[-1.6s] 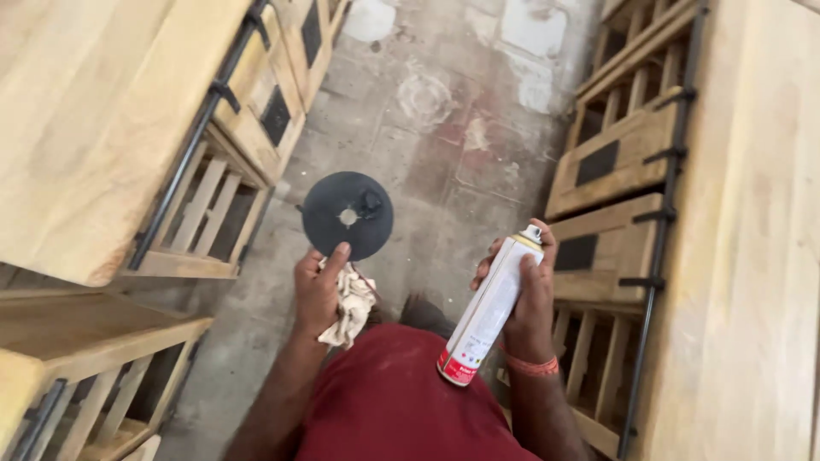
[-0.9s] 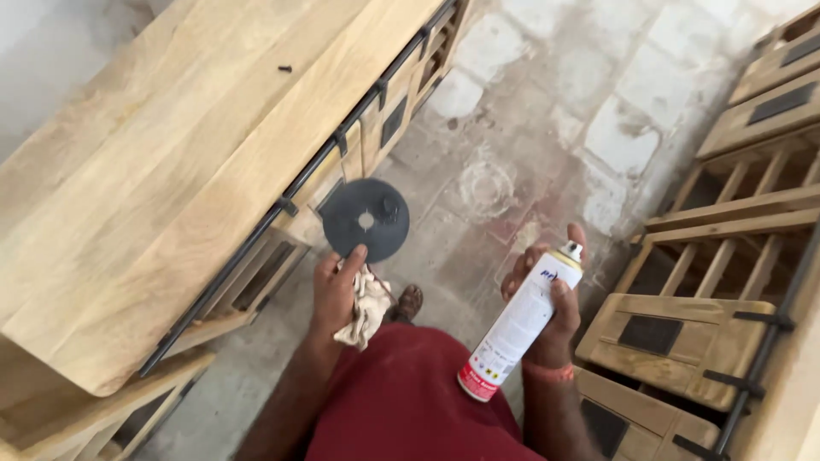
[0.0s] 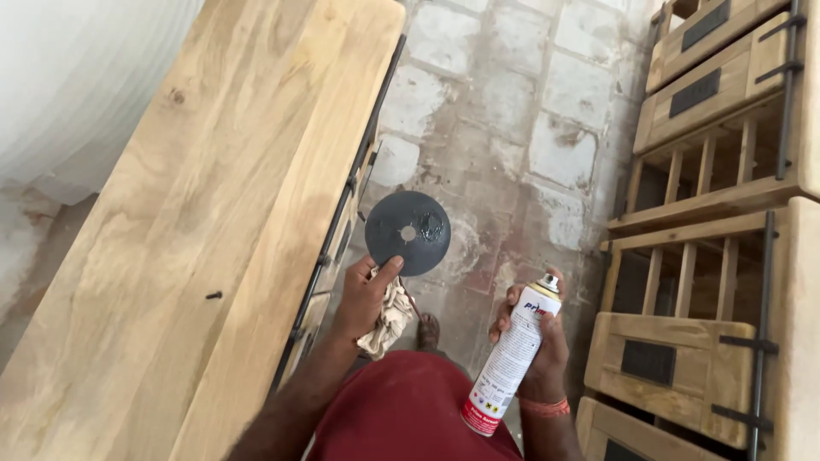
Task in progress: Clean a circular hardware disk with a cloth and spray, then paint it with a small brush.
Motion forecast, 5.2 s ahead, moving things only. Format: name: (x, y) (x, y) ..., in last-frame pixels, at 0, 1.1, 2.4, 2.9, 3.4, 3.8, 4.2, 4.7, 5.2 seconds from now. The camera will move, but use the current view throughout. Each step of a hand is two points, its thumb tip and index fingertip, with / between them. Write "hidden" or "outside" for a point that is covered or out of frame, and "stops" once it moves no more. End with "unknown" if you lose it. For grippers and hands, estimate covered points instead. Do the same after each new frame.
dark round disk: (407, 233) (575, 259) (573, 251) (562, 252) (520, 248) (372, 262) (277, 260) (262, 209) (378, 151)
crumpled cream cloth: (388, 319) (539, 328) (540, 322) (532, 324) (503, 325) (400, 339) (324, 324) (299, 277) (395, 229)
white and red spray can: (512, 356) (624, 317) (622, 305) (620, 302) (598, 275) (485, 195) (336, 110) (325, 109) (325, 109)
small red-handled paintbrush: (410, 301) (547, 274) (544, 267) (535, 268) (496, 271) (399, 281) (299, 292) (269, 241) (383, 184)
left hand: (398, 259)/(406, 257) (565, 280)/(558, 279) (565, 272)/(560, 270) (555, 274)/(550, 271) (514, 273)/(513, 274) (381, 290)/(385, 297) (289, 282)/(294, 280) (273, 234)/(282, 237) (379, 178)/(384, 175)
right hand: (553, 314)/(556, 267) (606, 288)/(642, 263) (607, 283)/(647, 261) (605, 282)/(647, 262) (582, 271)/(639, 244) (470, 203)/(496, 166) (328, 117)/(336, 77) (340, 117)/(352, 67) (399, 187)/(389, 180)

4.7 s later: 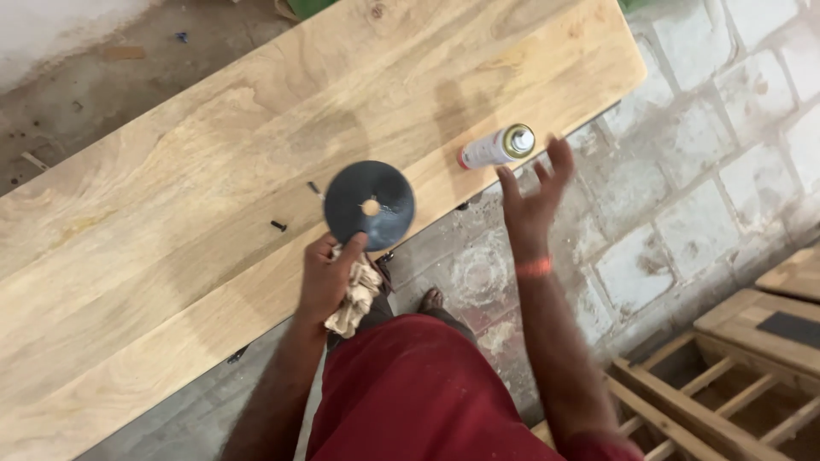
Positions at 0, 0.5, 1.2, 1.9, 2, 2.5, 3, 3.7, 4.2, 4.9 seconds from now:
dark round disk: (369, 206) (513, 242) (594, 308) (560, 326) (560, 328) (555, 340) (549, 339) (554, 333) (509, 310) (399, 240)
crumpled cream cloth: (355, 296) (470, 326) (543, 391) (526, 407) (527, 409) (522, 420) (519, 419) (523, 412) (488, 386) (398, 314)
small red-handled paintbrush: (354, 241) (491, 274) (563, 324) (649, 385) (645, 386) (635, 401) (637, 413) (648, 414) (606, 373) (566, 277)
left hand: (362, 239)/(367, 243) (493, 269)/(499, 266) (571, 334)/(574, 327) (547, 352)/(545, 344) (547, 356)/(544, 345) (544, 368)/(540, 352) (540, 367)/(536, 349) (544, 361)/(538, 343) (500, 336)/(495, 333) (397, 265)/(396, 260)
right hand: (502, 171)/(556, 143) (502, 284)/(501, 276) (597, 333)/(598, 331) (648, 392)/(655, 387) (643, 390)/(650, 388) (631, 401)/(636, 401) (624, 408)/(632, 410) (623, 396)/(625, 397) (590, 363)/(589, 359) (544, 279)/(541, 272)

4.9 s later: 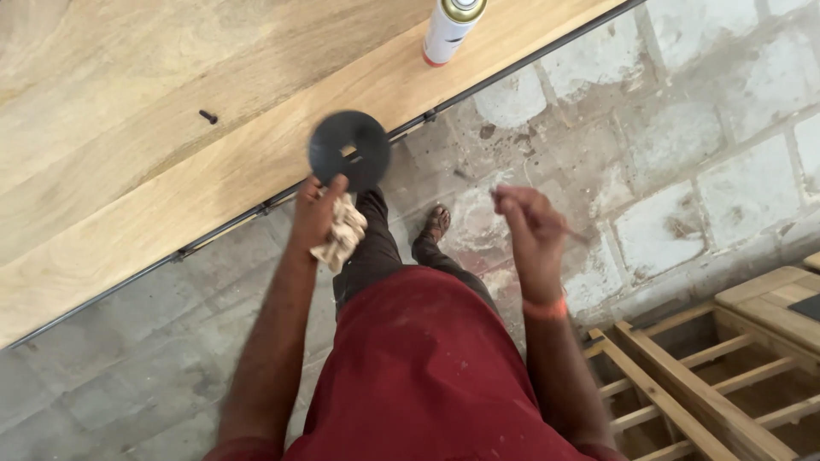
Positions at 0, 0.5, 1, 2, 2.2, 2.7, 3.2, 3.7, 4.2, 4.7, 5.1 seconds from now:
dark round disk: (348, 151) (312, 106) (316, 104) stops
crumpled cream cloth: (341, 233) (322, 187) stops
small red-handled paintbrush: (523, 206) (483, 157) (479, 152) (475, 153) (472, 155) (479, 152) (471, 156) stops
left hand: (344, 180)/(345, 174) (313, 133)/(313, 123) (313, 130)/(314, 123) (315, 130)/(317, 123) stops
right hand: (498, 207)/(494, 198) (474, 153)/(475, 145) (469, 148)/(471, 140) (464, 149)/(465, 140) (460, 151)/(461, 142) (468, 148)/(470, 140) (459, 152)/(461, 143) (468, 149)/(469, 140) (461, 152)/(462, 142) (466, 149)/(468, 140) (460, 152)/(462, 142)

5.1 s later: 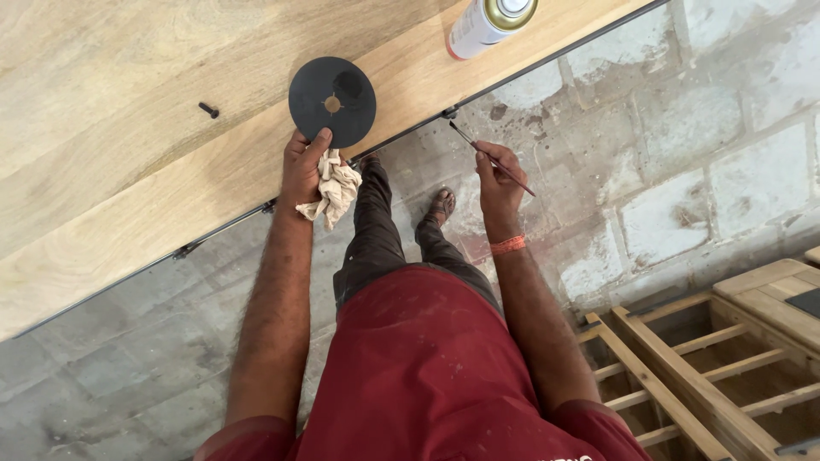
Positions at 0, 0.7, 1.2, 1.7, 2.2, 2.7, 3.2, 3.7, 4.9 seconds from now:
dark round disk: (332, 104) (334, 103) (334, 103) (342, 121) (413, 216) (385, 224) (223, 159) (211, 150) (210, 153)
crumpled cream cloth: (334, 190) (335, 189) (335, 189) (342, 205) (390, 296) (364, 303) (229, 239) (211, 230) (205, 232)
small red-handled paintbrush: (492, 159) (493, 159) (496, 155) (524, 190) (512, 292) (475, 326) (424, 246) (401, 223) (384, 215)
left hand: (327, 130)/(331, 124) (328, 131)/(329, 127) (328, 131)/(331, 125) (335, 148)/(338, 137) (398, 242)/(403, 230) (371, 250)/(377, 240) (222, 187)/(224, 175) (204, 177)/(206, 166) (203, 177)/(208, 169)
right hand: (479, 155)/(481, 144) (481, 154)/(482, 144) (484, 151)/(487, 142) (511, 185)/(513, 175) (493, 276)/(490, 274) (459, 307)/(452, 307) (417, 243)/(415, 233) (396, 219)/(394, 210) (378, 209)/(378, 199)

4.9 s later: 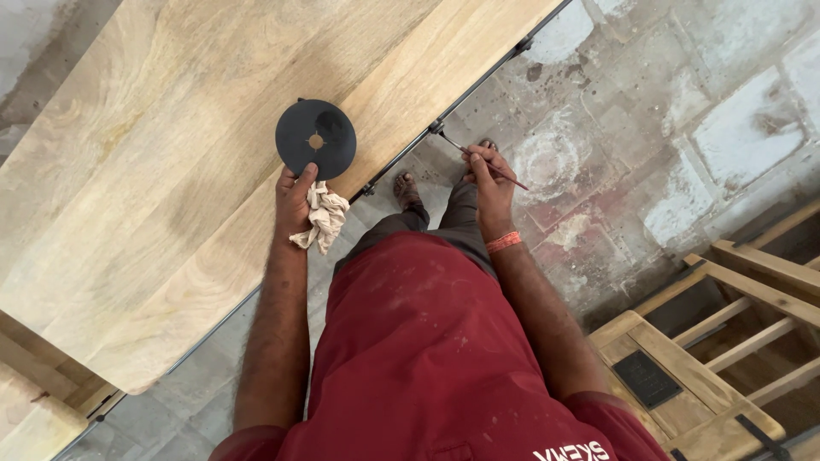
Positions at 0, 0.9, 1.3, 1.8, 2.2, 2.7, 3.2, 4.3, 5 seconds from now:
dark round disk: (315, 141) (316, 140) (317, 140) (317, 141) (317, 141) (317, 140) (318, 141) (318, 141) (388, 184)
crumpled cream cloth: (324, 218) (325, 217) (324, 217) (325, 217) (325, 217) (325, 217) (325, 216) (325, 217) (371, 263)
small red-handled paintbrush: (483, 161) (481, 165) (483, 161) (480, 164) (486, 162) (479, 165) (485, 163) (480, 165) (469, 236)
left hand: (313, 165)/(315, 158) (314, 165)/(316, 159) (314, 165)/(316, 158) (313, 165)/(315, 157) (314, 165)/(315, 158) (313, 166)/(315, 156) (314, 166)/(316, 157) (314, 166)/(315, 157) (373, 211)/(376, 203)
right hand: (476, 156)/(472, 148) (473, 161)/(470, 153) (474, 157)/(472, 149) (470, 161)/(467, 153) (477, 158)/(475, 149) (470, 162)/(466, 154) (477, 159)/(475, 150) (472, 163)/(469, 154) (455, 227)/(449, 222)

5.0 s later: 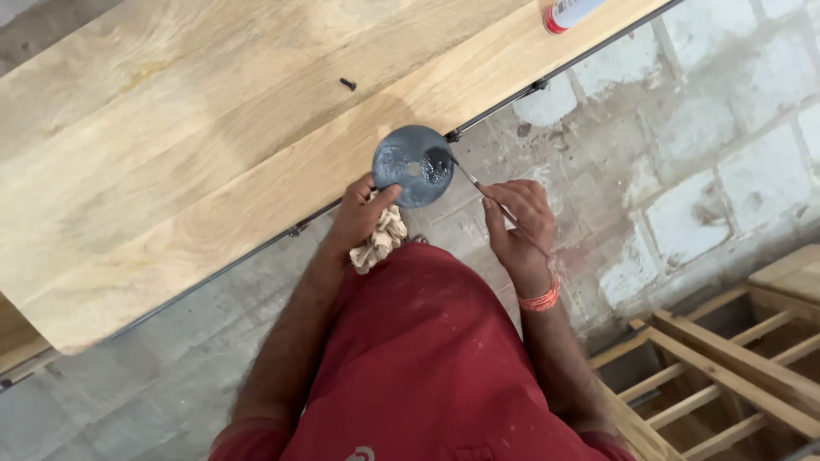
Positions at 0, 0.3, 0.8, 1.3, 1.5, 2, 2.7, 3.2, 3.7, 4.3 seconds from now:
dark round disk: (414, 168) (419, 205) (388, 251) (252, 192) (252, 187) (240, 185) stops
crumpled cream cloth: (382, 239) (388, 280) (362, 323) (235, 263) (230, 255) stops
small red-handled paintbrush: (500, 206) (497, 271) (454, 318) (430, 240) (423, 239) (425, 227) (419, 221) stops
left hand: (395, 190)/(398, 184) (404, 231)/(408, 223) (373, 270)/(378, 259) (244, 213)/(247, 205) (239, 207)/(244, 199) (235, 208)/(238, 198) stops
right hand: (487, 197)/(486, 189) (484, 258)/(482, 252) (445, 306)/(441, 301) (423, 234)/(428, 233) (418, 231)/(420, 235) (419, 218)/(422, 222) (413, 210)/(417, 213) stops

